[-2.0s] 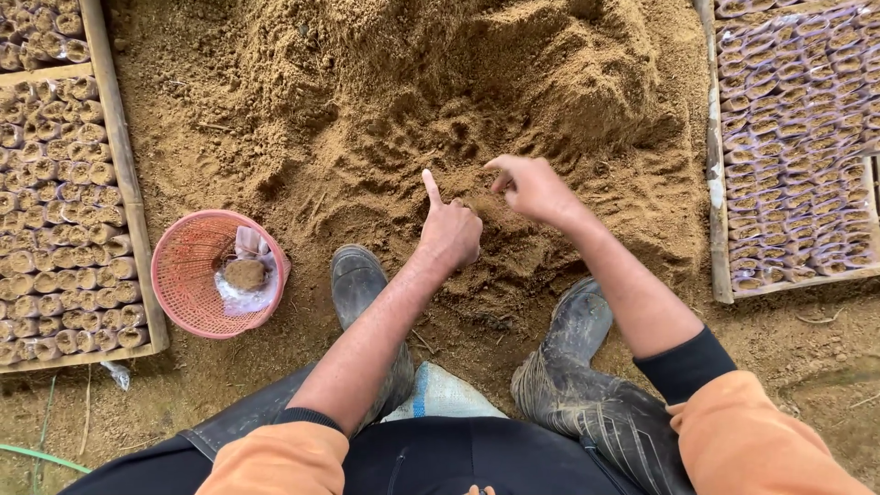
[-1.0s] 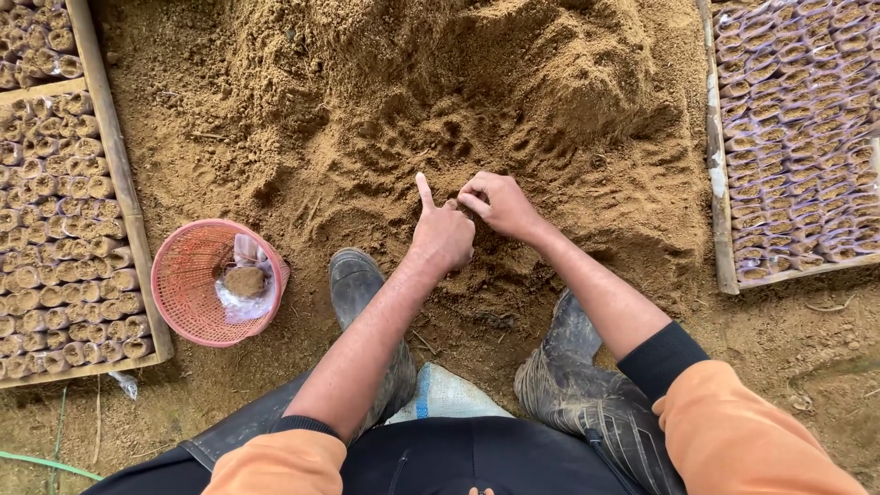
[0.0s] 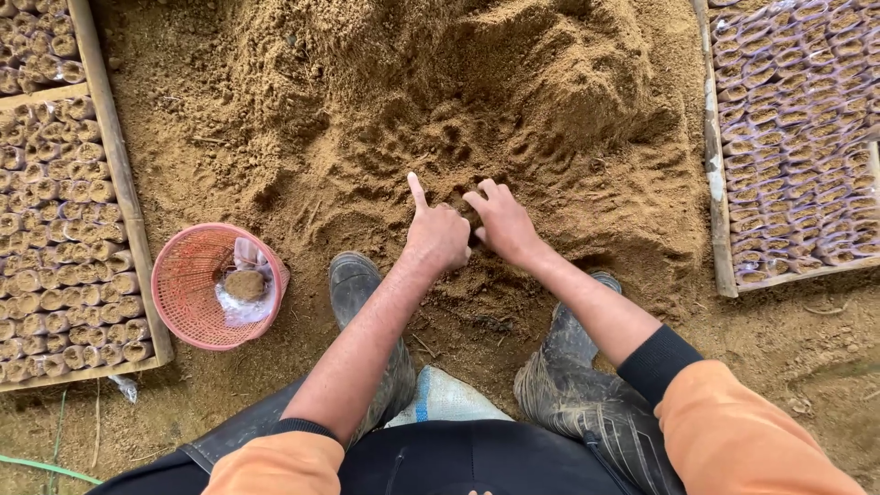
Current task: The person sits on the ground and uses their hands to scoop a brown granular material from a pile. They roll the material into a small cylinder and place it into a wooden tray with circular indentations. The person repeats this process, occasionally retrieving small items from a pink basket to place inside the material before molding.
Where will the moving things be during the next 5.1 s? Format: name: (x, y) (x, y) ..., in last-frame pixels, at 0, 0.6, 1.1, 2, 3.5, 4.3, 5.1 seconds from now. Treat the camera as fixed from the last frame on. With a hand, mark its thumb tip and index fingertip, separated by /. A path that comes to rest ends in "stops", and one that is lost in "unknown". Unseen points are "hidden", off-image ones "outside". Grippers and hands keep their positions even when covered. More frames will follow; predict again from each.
small soil-filled plastic seedling bag: (460, 209) (462, 207) (458, 207) (459, 204) (455, 193) (443, 196) (456, 195)
left hand: (458, 246)/(448, 239) (465, 241)/(456, 239) (463, 240)/(453, 238) (464, 234)/(456, 238) (449, 232)/(454, 169) (478, 213)/(468, 201) (483, 224)/(479, 209)
right hand: (482, 236)/(470, 201) (487, 236)/(444, 196) (486, 245)/(492, 195) (495, 217)/(474, 177) (475, 200)/(459, 172) (485, 187)/(433, 190) (485, 192)/(477, 194)

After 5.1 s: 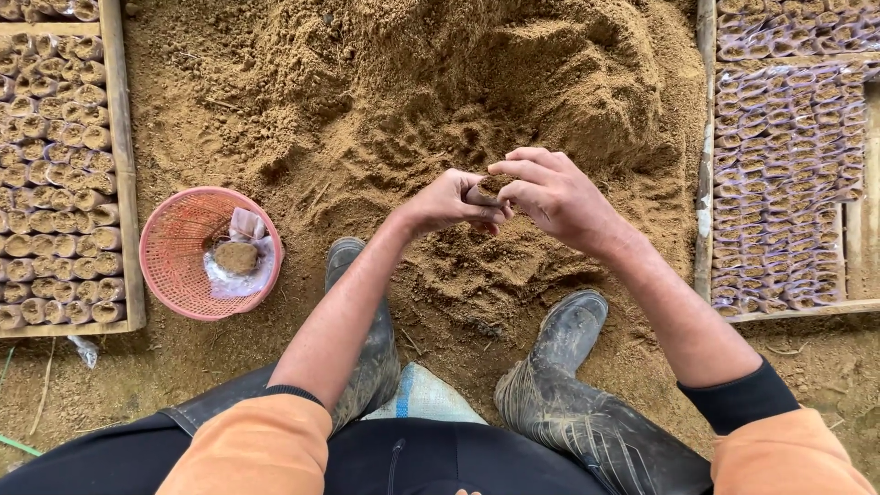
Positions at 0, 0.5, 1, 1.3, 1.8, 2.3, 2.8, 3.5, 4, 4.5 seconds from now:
small soil-filled plastic seedling bag: (483, 194) (486, 194) (488, 195) (489, 205) (501, 214) (500, 217) (499, 218) stops
left hand: (506, 224)/(503, 210) (507, 222)/(509, 205) (507, 223)/(505, 210) (512, 235)/(517, 209) (526, 241)/(535, 223) (523, 243)/(534, 226) (521, 245)/(533, 226) stops
right hand: (510, 194)/(502, 195) (527, 195)/(498, 192) (508, 208)/(504, 202) (507, 218)/(502, 211) (520, 231)/(502, 202) (514, 255)/(491, 221) (507, 254)/(487, 213) stops

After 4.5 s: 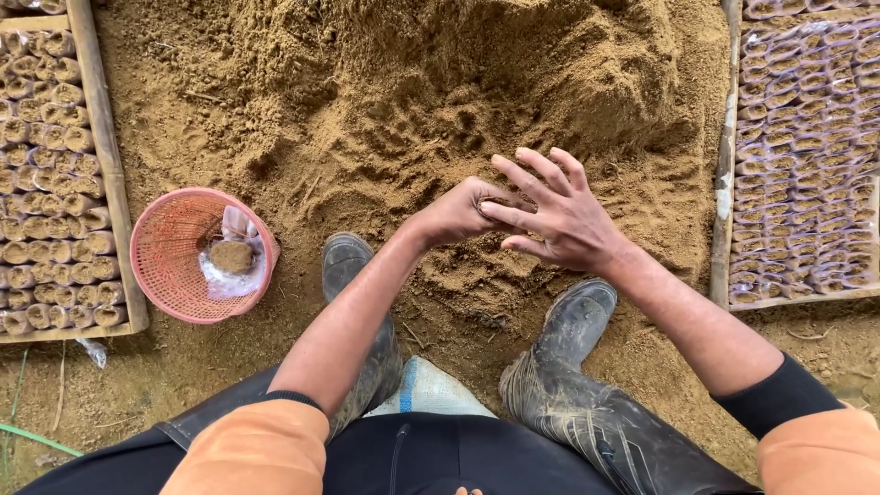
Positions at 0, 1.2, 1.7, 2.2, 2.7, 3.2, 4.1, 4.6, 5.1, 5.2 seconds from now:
small soil-filled plastic seedling bag: (490, 208) (483, 204) (482, 202) (482, 202) (481, 200) (481, 198) (455, 172) (467, 177) (476, 181) (475, 183)
left hand: (515, 236)/(526, 217) (512, 229)/(522, 209) (509, 229)/(520, 209) (504, 230)/(515, 210) (509, 224)/(518, 205) (506, 224)/(518, 204) (488, 189)/(484, 170) (499, 200)/(496, 184) (508, 201)/(505, 187) (509, 202)/(508, 183)
right hand: (501, 249)/(478, 207) (497, 247)/(473, 203) (501, 245)/(480, 204) (493, 243)/(470, 200) (500, 234)/(475, 200) (491, 243)/(471, 199) (497, 202)/(494, 175) (510, 161)/(509, 129) (510, 162)/(490, 146) (500, 172)/(470, 162)

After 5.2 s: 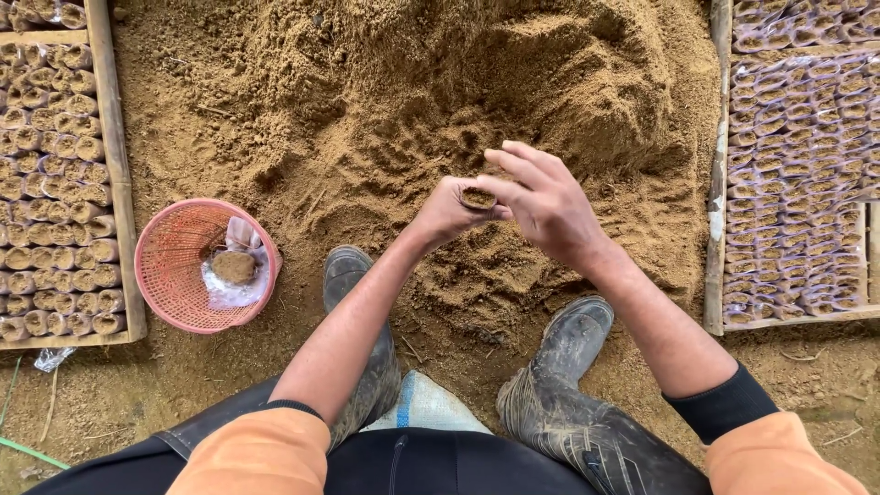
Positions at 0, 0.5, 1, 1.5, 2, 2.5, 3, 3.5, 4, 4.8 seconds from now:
left hand: (510, 218)/(510, 200) (499, 227)/(503, 204) (497, 226)/(501, 208) (503, 221)/(505, 206) (502, 221)/(502, 208) (503, 222)/(503, 208) (493, 220)/(500, 202) (502, 222)/(500, 210) (501, 220)/(501, 206) (496, 242)/(504, 221)
right hand: (502, 189)/(473, 179) (520, 194)/(467, 189) (539, 200)/(469, 197) (529, 196)/(476, 184) (533, 195)/(472, 188) (546, 185)/(486, 162) (529, 201)/(465, 194) (535, 192)/(476, 172) (541, 197)/(476, 176) (511, 208)/(462, 211)

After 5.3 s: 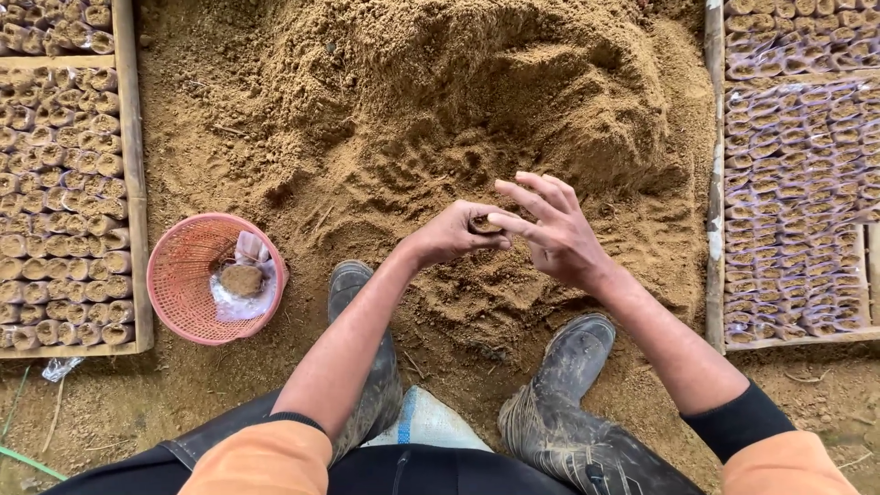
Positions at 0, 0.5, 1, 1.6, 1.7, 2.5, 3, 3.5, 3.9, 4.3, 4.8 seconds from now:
small soil-filled plastic seedling bag: (485, 226) (486, 234) (487, 239) (487, 238) (488, 235) (486, 241) (485, 243) (488, 246) (487, 245) (491, 240) (493, 237)
left hand: (506, 250)/(516, 231) (499, 257)/(517, 239) (501, 260)/(520, 239) (497, 259)/(511, 238) (499, 256)/(506, 234) (501, 261)/(514, 239) (500, 263)/(513, 241) (501, 267)/(513, 243) (499, 267)/(514, 243) (504, 272)/(513, 251) (514, 268)/(521, 248)
right hand: (539, 224)/(485, 218) (538, 231)/(479, 234) (535, 233)/(479, 235) (513, 230)/(480, 233) (515, 227)/(477, 219) (512, 234)/(478, 237) (516, 233)/(476, 232) (506, 234)/(504, 248) (525, 233)/(481, 248) (536, 230)/(486, 236) (532, 236)/(474, 241)

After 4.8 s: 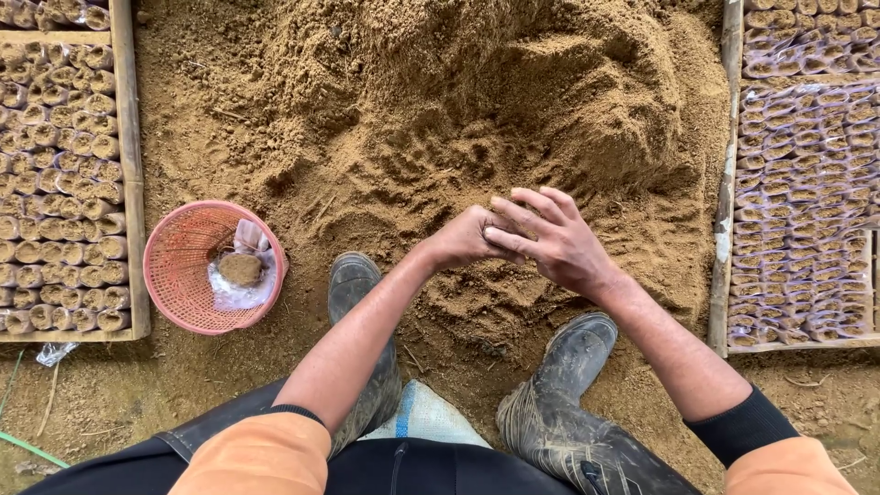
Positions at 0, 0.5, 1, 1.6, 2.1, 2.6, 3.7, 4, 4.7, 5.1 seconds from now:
small soil-filled plastic seedling bag: (499, 231) (499, 230) (500, 230) (497, 230) (472, 202) (454, 183) (492, 218) (491, 219) (492, 221) (496, 224)
left hand: (520, 263)/(528, 243) (522, 258)/(528, 237) (523, 257)/(533, 233) (518, 257)/(532, 233) (501, 225)/(505, 206) (487, 205)/(486, 189) (512, 251)/(518, 232) (510, 255)/(521, 233) (516, 258)/(530, 234) (517, 257)/(525, 240)
right hand: (540, 231)/(480, 235) (555, 227)/(492, 228) (538, 233)/(502, 233) (532, 230)/(483, 230) (545, 201)/(526, 178) (504, 228)/(492, 212) (520, 241)/(483, 215) (519, 245)/(478, 219) (517, 250)/(472, 224) (534, 252)/(486, 226)

